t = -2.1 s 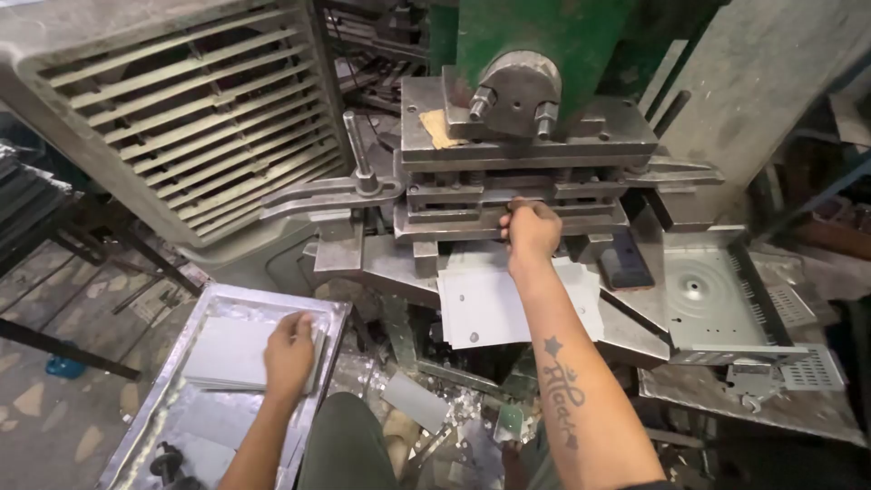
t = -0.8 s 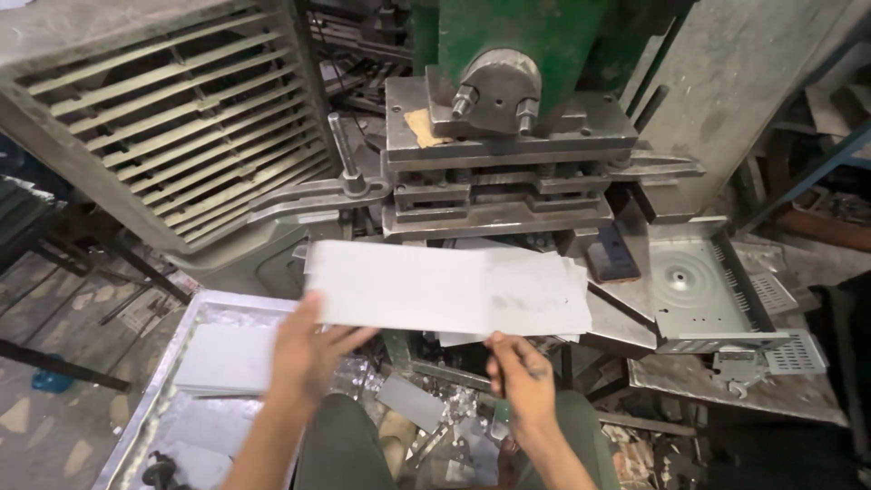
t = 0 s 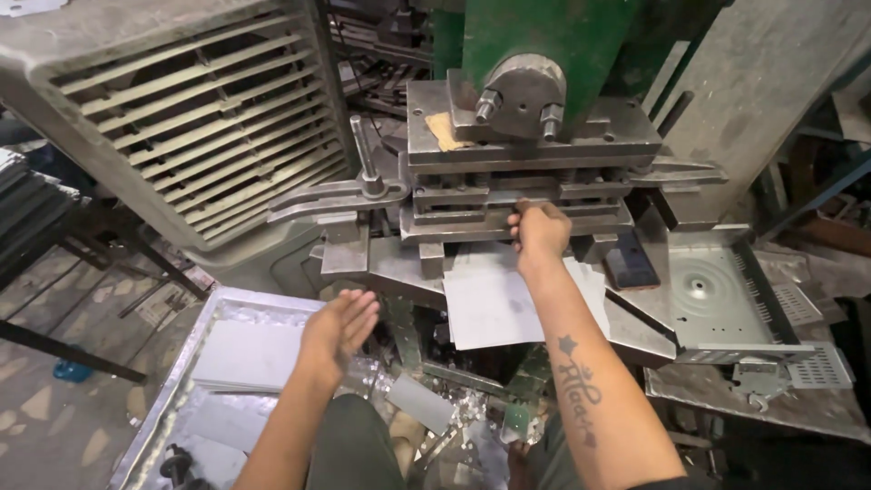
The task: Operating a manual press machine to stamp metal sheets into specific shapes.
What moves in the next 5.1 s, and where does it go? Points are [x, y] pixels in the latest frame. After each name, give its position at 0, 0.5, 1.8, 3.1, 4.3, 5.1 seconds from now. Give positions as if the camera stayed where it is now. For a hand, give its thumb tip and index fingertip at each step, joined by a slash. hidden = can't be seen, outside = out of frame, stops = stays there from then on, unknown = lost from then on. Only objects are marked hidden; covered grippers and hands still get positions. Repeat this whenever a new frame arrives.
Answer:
gray rectangular metal sheet: [517, 196] [518, 198] [513, 304] [513, 304] [513, 304] hidden
gray rectangular metal sheet: [255, 353] [255, 353] [245, 297] [491, 208] [519, 201] [525, 301]
left hand: [344, 292]/[358, 292] [323, 387]/[280, 359] [173, 356]/[189, 350] [350, 392]/[363, 386] [355, 392]/[367, 385] [423, 340]/[451, 350]
right hand: [521, 204]/[521, 208] [528, 199]/[515, 207] [525, 354]/[516, 376] [506, 211]/[500, 206] [522, 203]/[517, 203] [532, 381]/[517, 402]

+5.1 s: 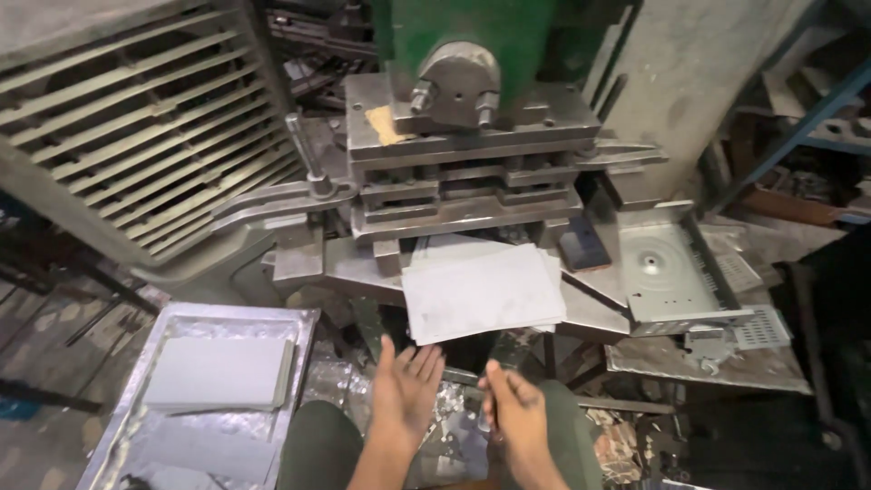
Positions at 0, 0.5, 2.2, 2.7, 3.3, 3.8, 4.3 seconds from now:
gray rectangular metal sheet: [480, 291] [477, 278] [473, 268] stops
gray rectangular metal sheet: [215, 372] [215, 372] [215, 372] [144, 368] [465, 215] [475, 166] [470, 171]
left hand: [380, 339]/[413, 347] [377, 270]/[405, 265] [266, 391]/[221, 366] [72, 400]/[82, 398] [381, 234]/[392, 226] [340, 246]/[349, 242] [243, 318]/[252, 317]
right hand: [493, 369]/[480, 391] [531, 434]/[518, 443] unknown

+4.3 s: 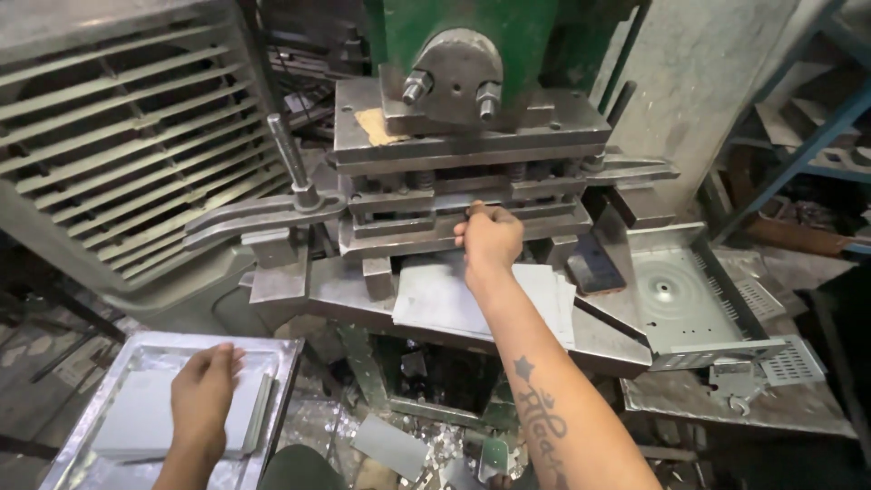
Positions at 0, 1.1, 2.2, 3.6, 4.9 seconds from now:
gray rectangular metal sheet: [465, 201] [470, 321] [512, 301] [512, 301] hidden
gray rectangular metal sheet: [163, 412] [184, 409] [454, 235] [470, 203] [467, 297]
gray rectangular metal sheet: hidden hidden [166, 407] [184, 412] [184, 415]
left hand: [224, 353]/[233, 351] [253, 445]/[236, 401] [372, 234]/[387, 239] [254, 437]/[226, 405] [126, 421]/[120, 403]
right hand: [481, 205]/[465, 210] [468, 340]/[459, 339] [460, 259]/[451, 266] [476, 202]/[462, 210] [469, 341]/[457, 338]

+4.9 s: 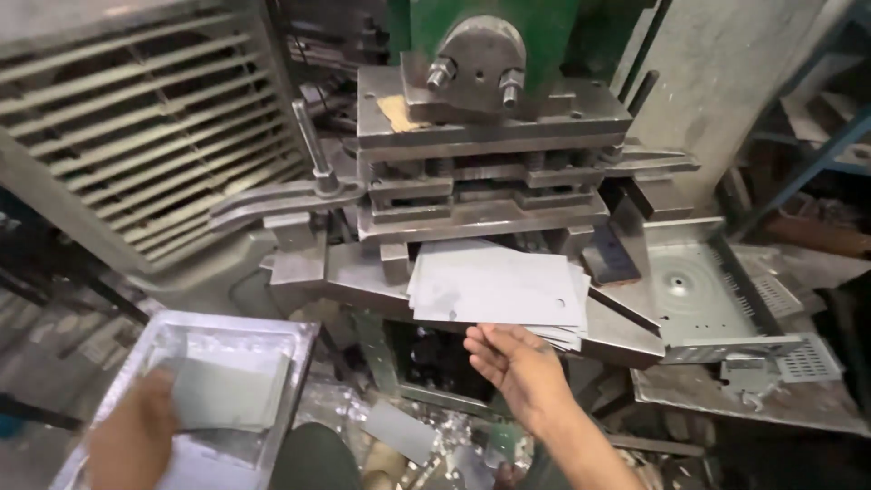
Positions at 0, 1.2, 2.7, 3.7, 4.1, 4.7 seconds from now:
gray rectangular metal sheet: [218, 395] [486, 251] [493, 197] [504, 282] stops
gray rectangular metal sheet: hidden [221, 375] [212, 394] [211, 389] [321, 301] [508, 202]
left hand: [164, 398]/[158, 382] [396, 260]/[416, 254] [286, 422]/[252, 394] [260, 418]/[241, 389] [218, 336]/[237, 334] [403, 237]/[419, 235]
right hand: [494, 330]/[482, 327] [491, 300]/[482, 294] [484, 201]/[475, 204] [492, 306]/[466, 330] [464, 361]/[447, 352] [473, 209]/[471, 213]

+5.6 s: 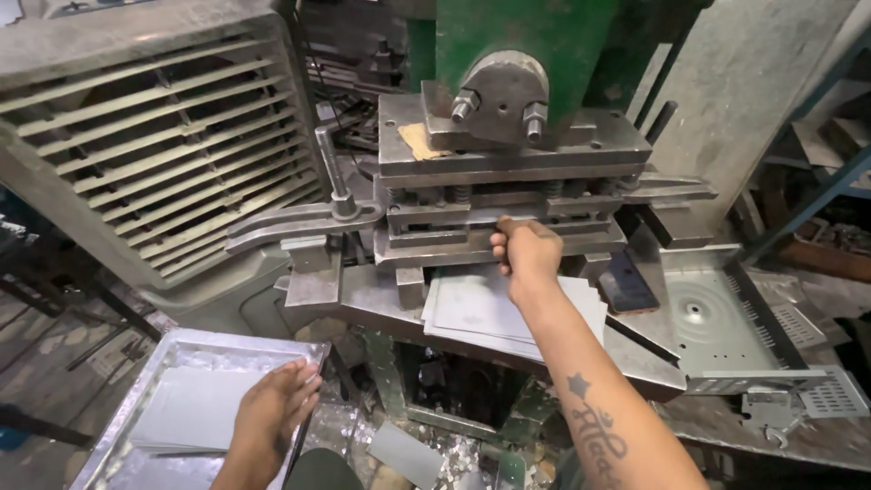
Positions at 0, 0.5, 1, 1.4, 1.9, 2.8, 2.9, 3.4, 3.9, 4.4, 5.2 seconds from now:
gray rectangular metal sheet: [504, 215] [506, 217] [518, 268] [528, 322] [499, 306] stops
gray rectangular metal sheet: [197, 408] [217, 414] [220, 424] [224, 412] [377, 313] [511, 226] [507, 225] [510, 212] [507, 215] [505, 215] [516, 238]
gray rectangular metal sheet: hidden hidden hidden hidden [204, 417] [204, 417] [204, 417] [204, 417] [204, 417] [230, 409] [230, 421]
left hand: [288, 370]/[303, 363] [297, 444]/[249, 411] [288, 457]/[258, 423] [239, 421]/[228, 398] [281, 331]/[299, 318] [283, 327]/[297, 317] [268, 341]/[283, 330] [277, 421]/[239, 400] [273, 427]/[236, 404] [320, 436]/[264, 397] [307, 441]/[270, 408]
right hand: [507, 219]/[501, 223] [509, 218]/[498, 225] [526, 296]/[521, 299] [520, 330]/[517, 326] [462, 378]/[451, 362] [504, 238]/[497, 238] [498, 235]/[487, 234] [494, 215]/[482, 226] [504, 223]/[494, 223] [505, 224]/[490, 225] [503, 260]/[501, 259]

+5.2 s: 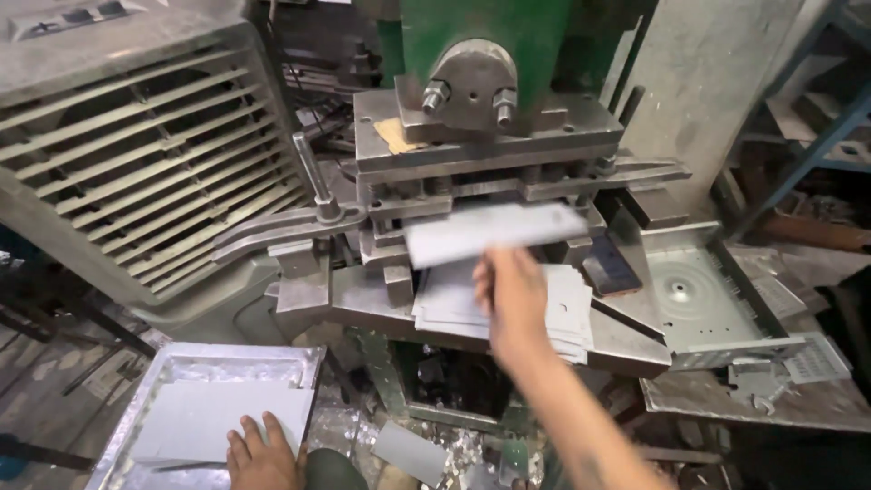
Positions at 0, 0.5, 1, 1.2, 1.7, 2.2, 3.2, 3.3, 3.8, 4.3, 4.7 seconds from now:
gray rectangular metal sheet: [495, 231] [506, 308] [480, 300] [480, 300] [480, 300] [480, 300] [480, 300] hidden hidden hidden hidden
gray rectangular metal sheet: [222, 425] [217, 426] [374, 316] [482, 270] [492, 207] [493, 210] [503, 244] [502, 311] [557, 305] stops
gray rectangular metal sheet: hidden hidden [204, 419] [204, 419] [204, 419] [204, 419] [215, 425] [220, 420] [234, 411] [465, 296] [494, 223]
left hand: [303, 446]/[264, 415] [284, 453]/[263, 419] [278, 339]/[291, 330] [398, 283]/[412, 275] [376, 287]/[389, 290] [253, 356]/[262, 356] [292, 452]/[250, 423] [292, 450]/[252, 426] [222, 406]/[210, 406] [373, 309]/[390, 299] [389, 248]/[415, 257]
right hand: [487, 255]/[486, 254] [497, 319]/[483, 324] [451, 372]/[440, 353] [482, 310]/[471, 305] [463, 220]/[461, 219] [500, 216]/[487, 220] [498, 270]/[494, 269] [496, 334]/[487, 328] [492, 337]/[474, 354] [463, 354]/[457, 328] [475, 234]/[468, 237]

